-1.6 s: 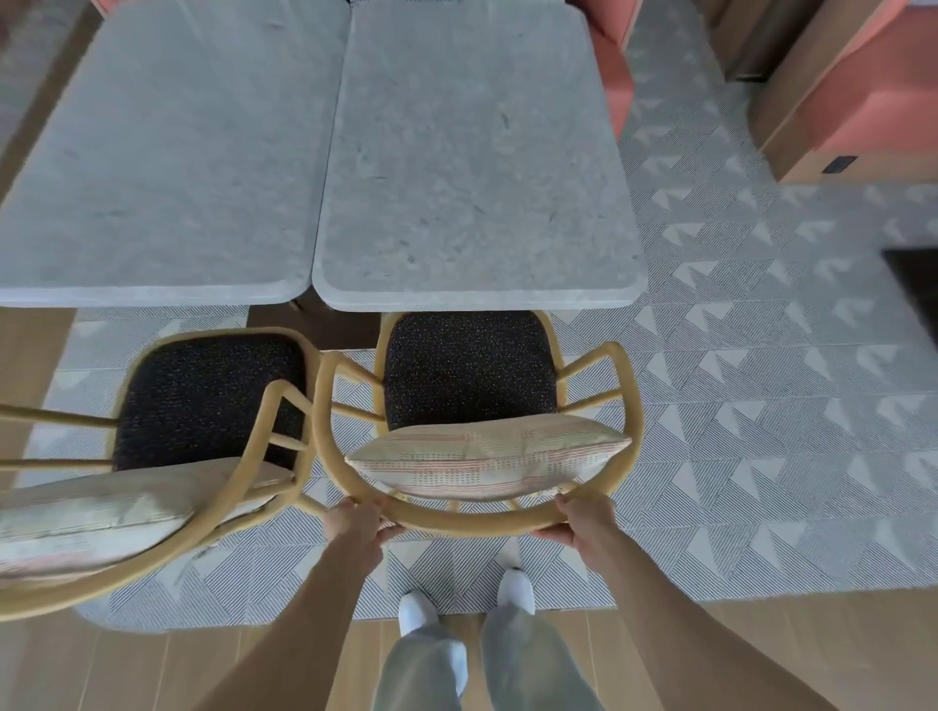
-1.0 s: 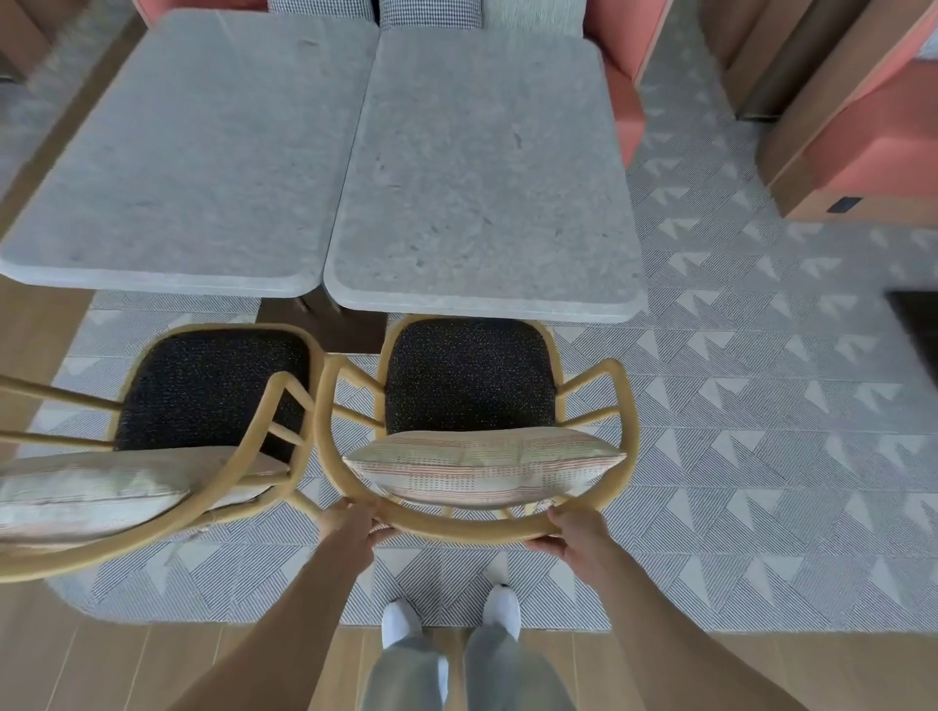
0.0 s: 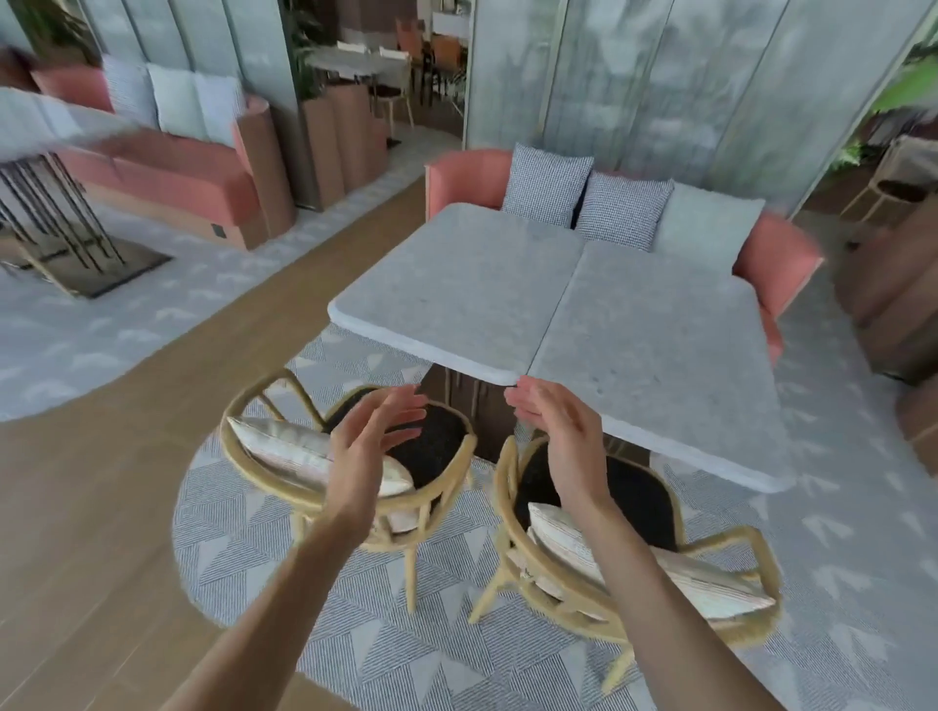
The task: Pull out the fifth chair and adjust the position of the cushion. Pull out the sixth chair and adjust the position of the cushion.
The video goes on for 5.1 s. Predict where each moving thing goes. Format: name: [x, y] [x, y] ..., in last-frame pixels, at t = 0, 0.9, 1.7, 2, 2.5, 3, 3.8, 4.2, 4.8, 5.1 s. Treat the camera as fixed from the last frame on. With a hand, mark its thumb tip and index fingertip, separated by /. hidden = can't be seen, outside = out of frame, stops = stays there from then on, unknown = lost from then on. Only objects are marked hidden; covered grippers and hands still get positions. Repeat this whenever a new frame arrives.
wooden armchair with cushion: [359, 462] [359, 462] [357, 458] [362, 463] [360, 469] [375, 453] [372, 450] [370, 446] [377, 455] [377, 455]
left hand: [397, 398]/[415, 392] [161, 368]/[176, 362] [253, 438]/[249, 439] [255, 457]/[253, 463] [240, 472]/[242, 469] [273, 450]/[272, 449] [274, 446]/[269, 445] [273, 446]/[269, 451] [270, 294]/[286, 293] [145, 298]/[170, 294]
right hand: [533, 387]/[510, 386] [328, 370]/[312, 360] [330, 466]/[334, 470] [314, 486]/[325, 493] [327, 507]/[343, 514] [353, 483]/[367, 488] [355, 487]/[361, 488] [352, 481]/[354, 487] [352, 302]/[363, 306] [256, 287]/[256, 283]

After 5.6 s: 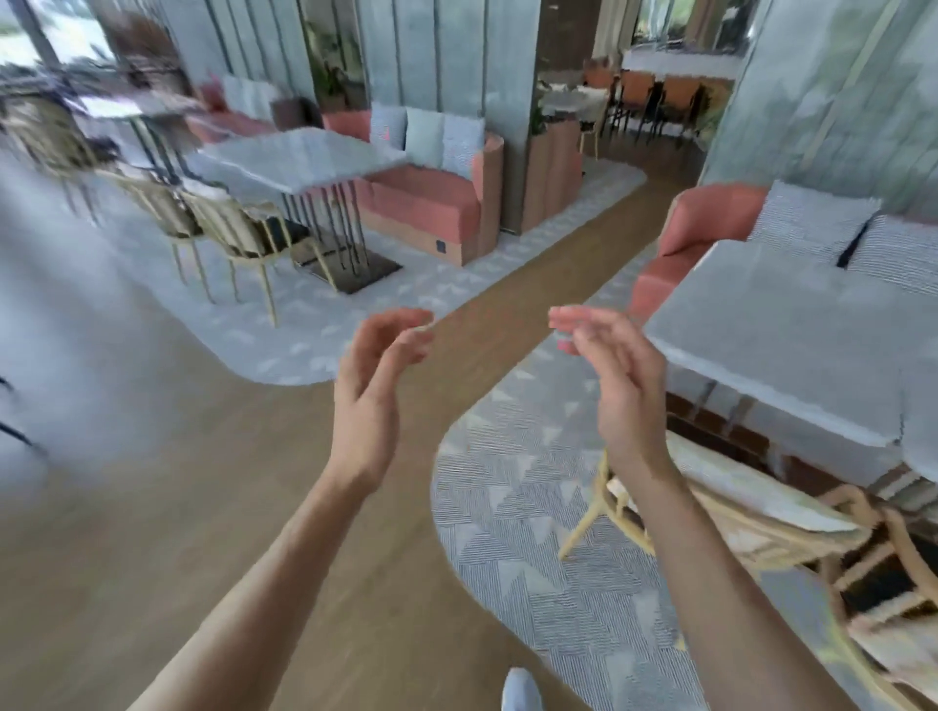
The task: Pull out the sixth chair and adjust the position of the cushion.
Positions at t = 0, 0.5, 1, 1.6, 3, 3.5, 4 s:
left hand: [415, 330]/[432, 322] [23, 317]/[56, 307] outside outside [121, 111]/[125, 111] [172, 141]/[175, 141] [191, 179]/[191, 179]
right hand: [576, 330]/[557, 318] [252, 266]/[239, 263] [134, 171]/[127, 175] [88, 116]/[83, 119] [167, 113]/[168, 113] [210, 135]/[211, 136] [212, 191]/[211, 195]

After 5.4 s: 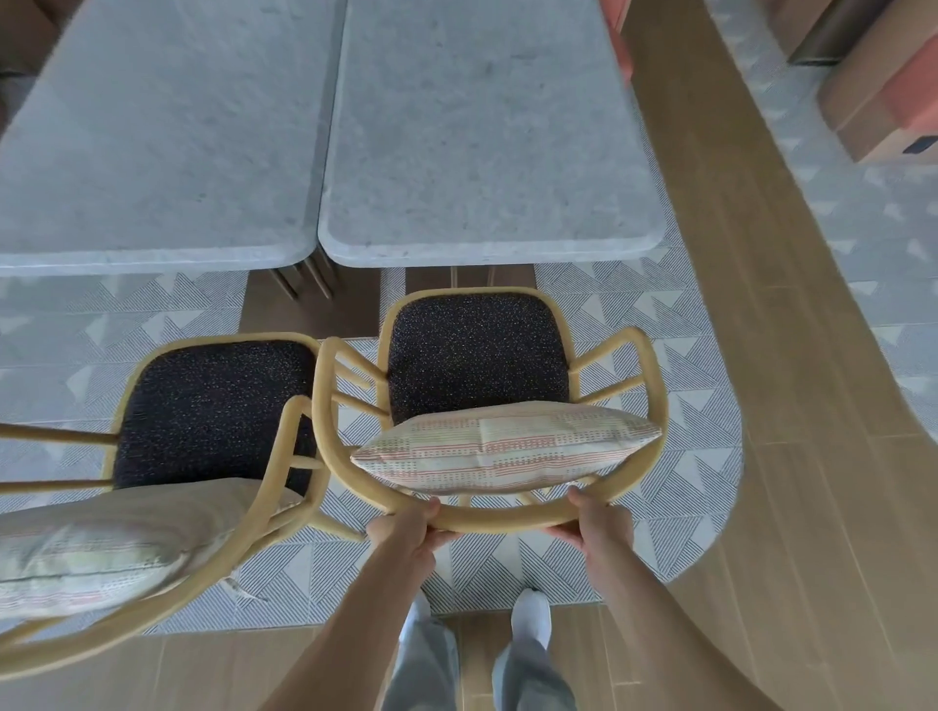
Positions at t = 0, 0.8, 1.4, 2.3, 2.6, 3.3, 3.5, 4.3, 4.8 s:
wooden armchair with cushion: [176, 484] [176, 484] [176, 484] [176, 484] [171, 479] [178, 465] [179, 441] [160, 433] [141, 424]
left hand: [447, 511]/[431, 510] [398, 500]/[399, 495] outside outside outside outside outside outside outside
right hand: [563, 492]/[570, 504] [581, 504]/[584, 512] outside outside [96, 595]/[138, 585] [117, 606]/[160, 587] [130, 557]/[162, 549] [138, 536]/[151, 534] [138, 514]/[149, 511]

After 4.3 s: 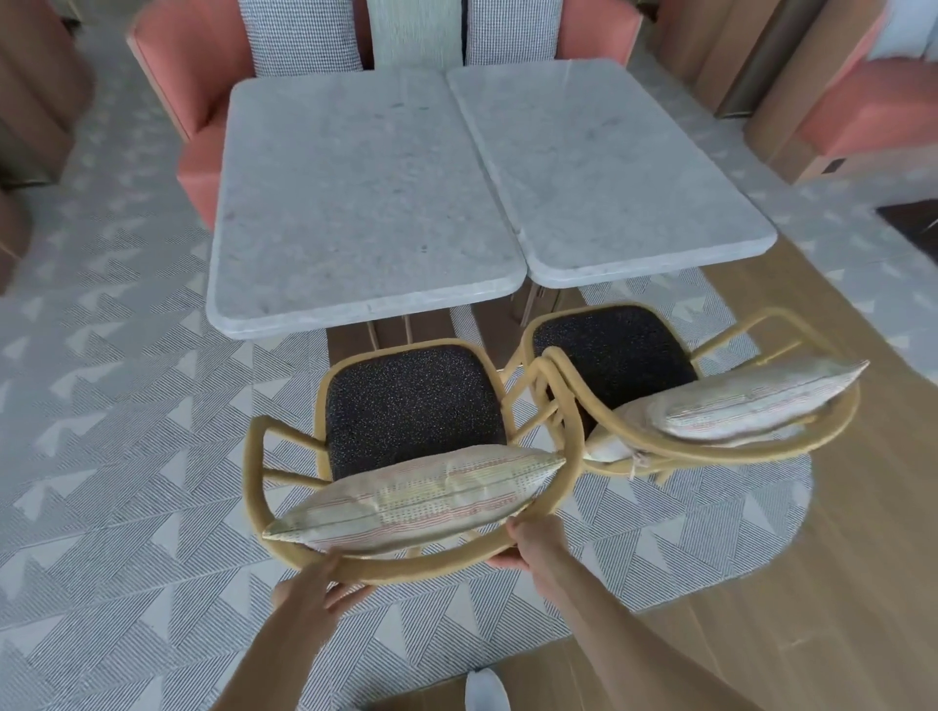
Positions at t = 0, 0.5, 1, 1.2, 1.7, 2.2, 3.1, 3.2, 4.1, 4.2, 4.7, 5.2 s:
wooden armchair with cushion: [415, 462] [407, 453] [404, 453] [406, 455] [405, 454] [396, 569] hidden hidden hidden hidden hidden hidden
left hand: [350, 558]/[343, 565] [343, 556]/[339, 558] [335, 550]/[332, 550] [335, 554]/[331, 555] [331, 551]/[326, 557] [148, 389]/[133, 340] unknown
right hand: [508, 528]/[508, 528] [500, 509]/[500, 508] [492, 510]/[495, 511] [489, 516]/[494, 515] [498, 513]/[509, 521] [442, 283]/[411, 287] unknown

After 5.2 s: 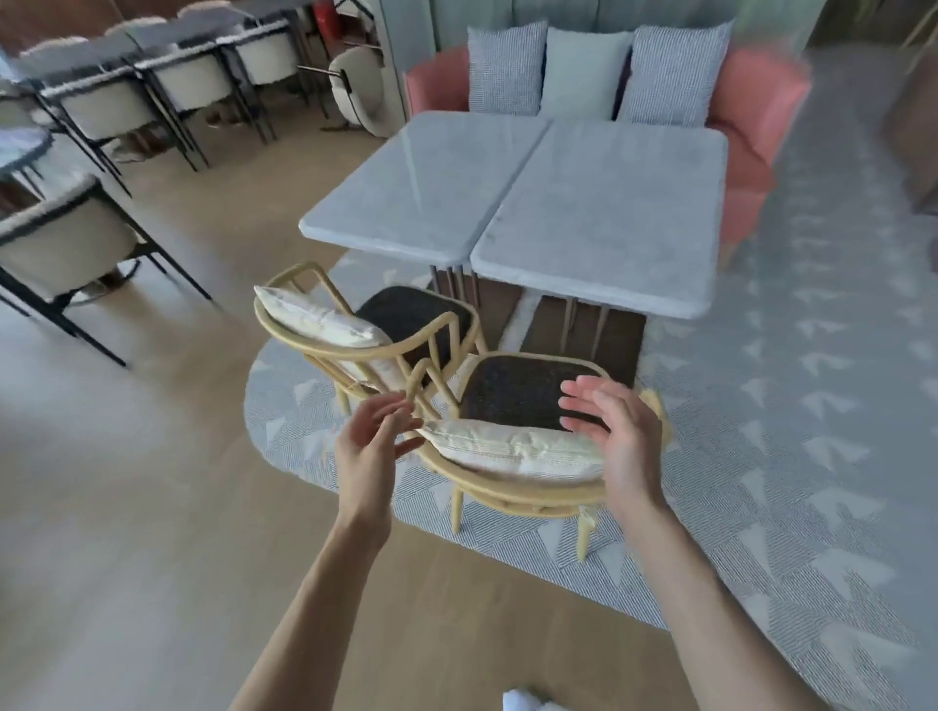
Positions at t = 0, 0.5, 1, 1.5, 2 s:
wooden armchair with cushion: [528, 435] [528, 435] [528, 438] [538, 420] [550, 410]
left hand: [401, 415]/[410, 398] [435, 428]/[438, 423] [448, 472]/[451, 462] [451, 433]/[455, 429] [471, 406]/[474, 411]
right hand: [595, 394]/[577, 383] [543, 459]/[547, 454] [552, 486]/[555, 495] [549, 463]/[553, 470] [561, 446]/[561, 451]

